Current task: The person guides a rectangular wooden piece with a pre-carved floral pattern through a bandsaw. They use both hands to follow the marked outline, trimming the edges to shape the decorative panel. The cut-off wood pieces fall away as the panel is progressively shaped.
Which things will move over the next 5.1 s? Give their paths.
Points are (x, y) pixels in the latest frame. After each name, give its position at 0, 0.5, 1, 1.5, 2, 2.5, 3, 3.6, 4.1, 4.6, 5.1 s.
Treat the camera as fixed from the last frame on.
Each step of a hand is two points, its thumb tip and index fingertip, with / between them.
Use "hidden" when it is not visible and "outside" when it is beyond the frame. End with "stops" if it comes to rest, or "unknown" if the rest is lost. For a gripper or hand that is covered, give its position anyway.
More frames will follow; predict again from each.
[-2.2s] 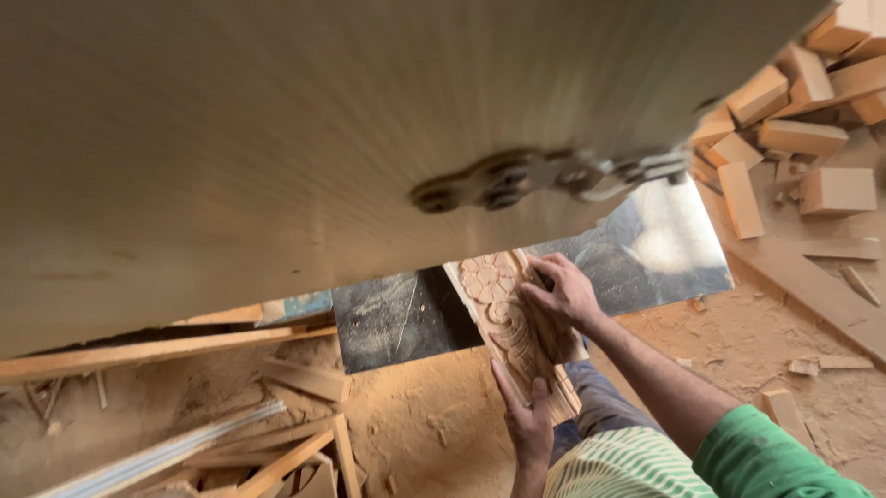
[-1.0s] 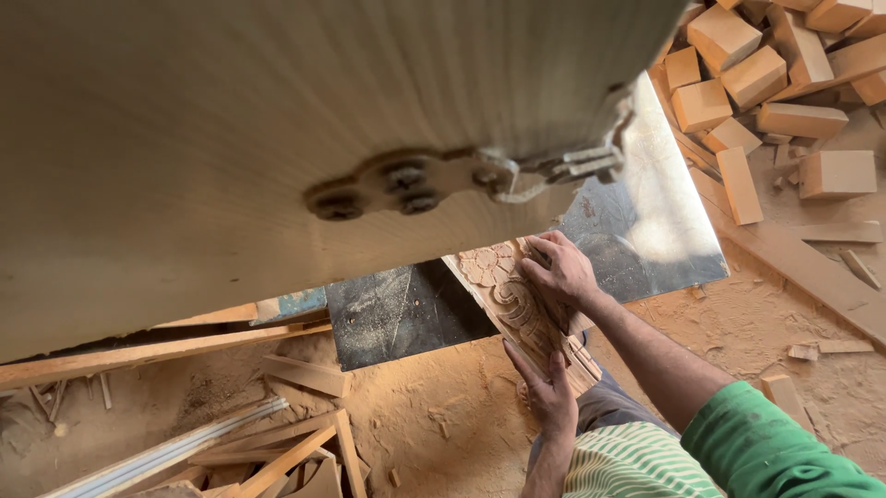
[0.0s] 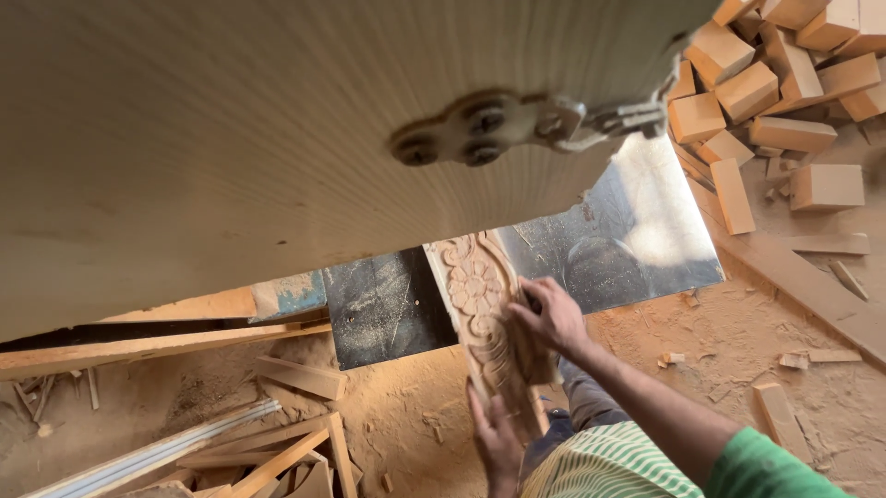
carved floral wooden panel: (475, 284) (447, 252) (447, 241) (450, 241) (455, 252) (450, 240) (454, 243) (448, 234) (456, 243) stops
left hand: (493, 398)/(467, 381) (464, 358)/(451, 344) (449, 333)/(437, 319) (449, 331)/(437, 317) (456, 326)/(436, 311) (509, 336)/(447, 312) (512, 335)/(451, 311) (515, 334)/(453, 312) (517, 330)/(455, 308) stops
right hand: (513, 310)/(522, 283) (510, 315)/(511, 281) (502, 302)/(507, 271) (508, 301)/(511, 280) (513, 295)/(514, 275) (513, 298)/(515, 279) (517, 294)/(516, 272) (519, 293)/(519, 272) (523, 293)/(522, 272) (521, 289)/(520, 272) (525, 303)/(523, 271)

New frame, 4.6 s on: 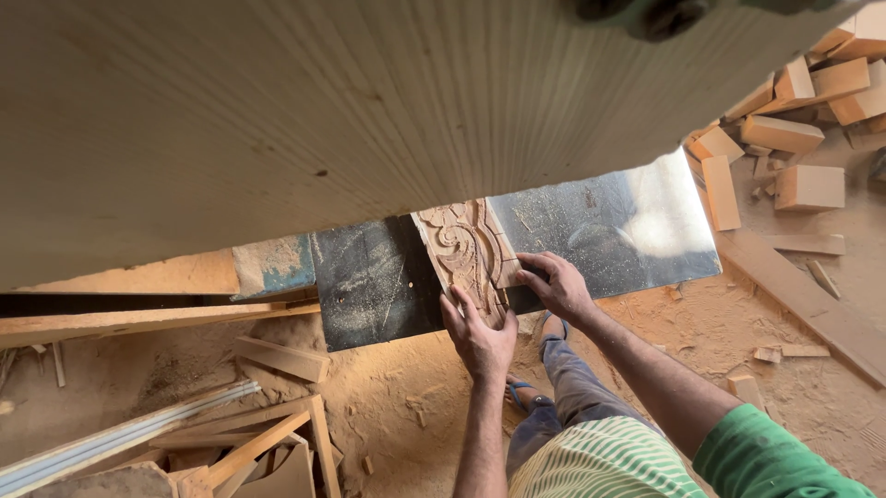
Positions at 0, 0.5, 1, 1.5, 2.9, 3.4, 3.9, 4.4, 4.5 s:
carved floral wooden panel: (453, 225) (454, 224) (459, 235) (463, 236) (467, 246) (465, 234) (468, 238) (481, 244) (482, 244)
left hand: (509, 311)/(450, 287) (513, 310)/(453, 289) (513, 301)/(454, 280) (519, 304)/(457, 285) (526, 301)/(462, 279) (528, 295)/(463, 274) (536, 293)/(468, 275) (540, 282)/(470, 269) (539, 280)/(470, 268)
right hand: (519, 274)/(518, 257) (522, 288)/(521, 256) (524, 276)/(523, 252) (527, 277)/(526, 257) (527, 263)/(526, 242) (527, 256)/(524, 234) (532, 255)/(529, 235) (532, 242)/(529, 223) (533, 241)/(529, 223)

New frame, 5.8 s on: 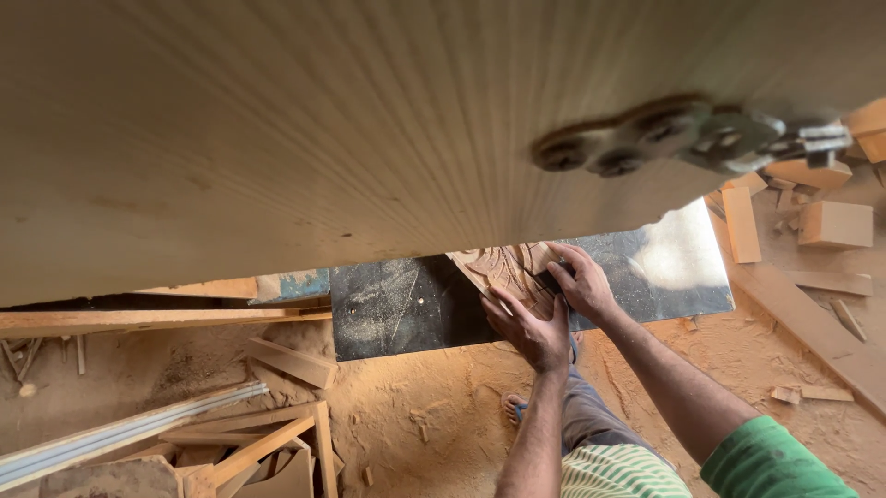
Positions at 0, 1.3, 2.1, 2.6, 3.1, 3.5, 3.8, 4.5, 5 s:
carved floral wooden panel: (496, 264) (489, 255) (445, 269) (461, 272) (498, 314) (529, 317) (530, 350) (555, 327) (571, 296)
left hand: (561, 293)/(490, 288) (558, 289)/(483, 284) (557, 385)/(480, 363) (430, 303)/(395, 282) (416, 311)/(379, 280) (457, 402)/(428, 382) (505, 447)/(490, 435) (584, 428)/(526, 409) (641, 391)/(574, 380)
right hand: (547, 261)/(549, 240) (541, 259)/(543, 241) (544, 332)/(544, 314) (543, 350)/(570, 294) (615, 333)/(599, 273) (634, 273)/(592, 244) (573, 289)/(560, 252) (568, 279)/(585, 238) (583, 260)/(578, 222)

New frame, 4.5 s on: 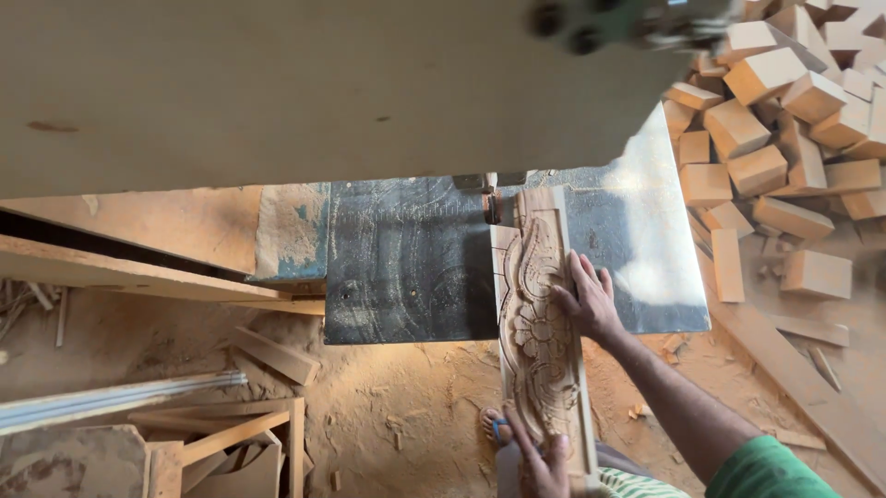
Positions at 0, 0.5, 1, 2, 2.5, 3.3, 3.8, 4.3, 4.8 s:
carved floral wooden panel: (540, 333) (558, 303) (555, 299) (546, 294) (545, 289) (548, 283) (551, 279) stops
left hand: (559, 435)/(504, 411) (617, 400)/(554, 385) (612, 395)/(550, 384) (584, 383)/(531, 371) (580, 378)/(529, 368) (604, 374)/(539, 361) (609, 369)/(543, 356) (601, 365)/(536, 354) (598, 364)/(533, 351)
right hand: (556, 287)/(577, 251) (572, 270)/(572, 234) (571, 268)/(570, 232) (564, 264)/(569, 231) (562, 259)/(568, 227) (566, 248)/(569, 217) (567, 243)/(568, 211) stops

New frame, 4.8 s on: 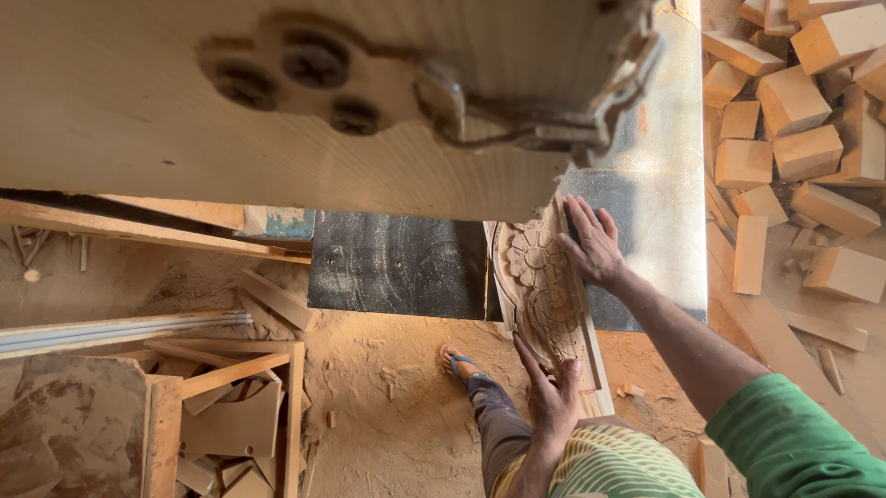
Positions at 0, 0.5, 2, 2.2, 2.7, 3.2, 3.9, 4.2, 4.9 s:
carved floral wooden panel: (537, 260) (533, 263) (521, 256) (519, 254) (515, 256) (510, 250) (506, 249) stops
left hand: (573, 360)/(511, 338) (564, 362)/(508, 341) (530, 350)/(485, 329) (525, 348)/(479, 325) (517, 347)/(469, 320) (505, 346)/(464, 317) (524, 366)/(456, 330) (512, 361)/(448, 326) (501, 360)/(440, 319)
right hand: (557, 232)/(569, 193) (557, 237)/(564, 202) (553, 236)/(561, 214) (550, 233)/(563, 217) (549, 240)/(562, 216) (544, 239)/(562, 204) (541, 244)/(564, 199) (536, 242)/(561, 199) (532, 245)/(560, 198)

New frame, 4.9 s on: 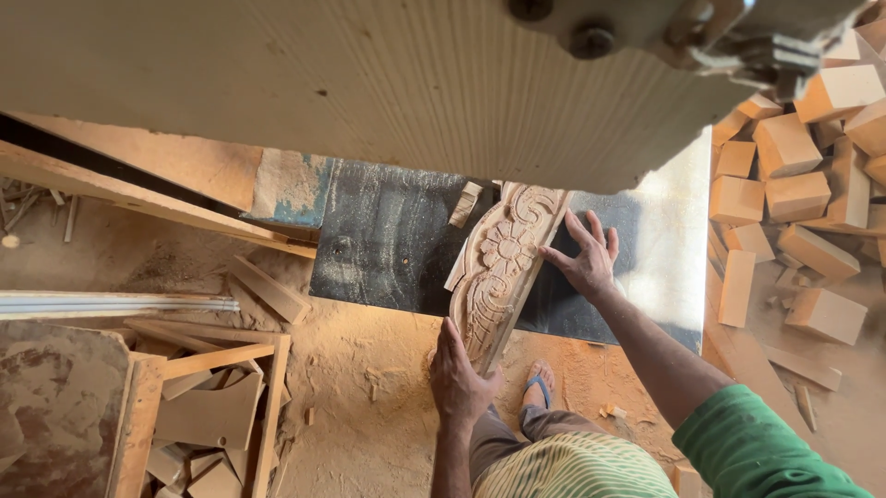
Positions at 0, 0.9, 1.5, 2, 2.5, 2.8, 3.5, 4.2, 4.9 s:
carved floral wooden panel: (509, 250) (551, 233) (544, 234) (544, 229) (542, 220) (539, 217) (538, 222) (537, 223) (536, 212)
left hand: (497, 364)/(441, 317) (591, 363)/(523, 326) (598, 329)/(526, 302) (601, 323)/(528, 296) (588, 335)/(520, 302) (584, 331)/(517, 296) (577, 330)/(512, 293) (569, 326)/(506, 286) (557, 329)/(498, 283)
right hand: (537, 254)/(567, 211) (559, 259)/(596, 211) (570, 244)/(587, 209) (569, 235)/(583, 200) (564, 247)/(580, 208) (564, 244)/(580, 206) (564, 241)/(579, 205) (564, 242)/(580, 207) (559, 247)/(583, 205)

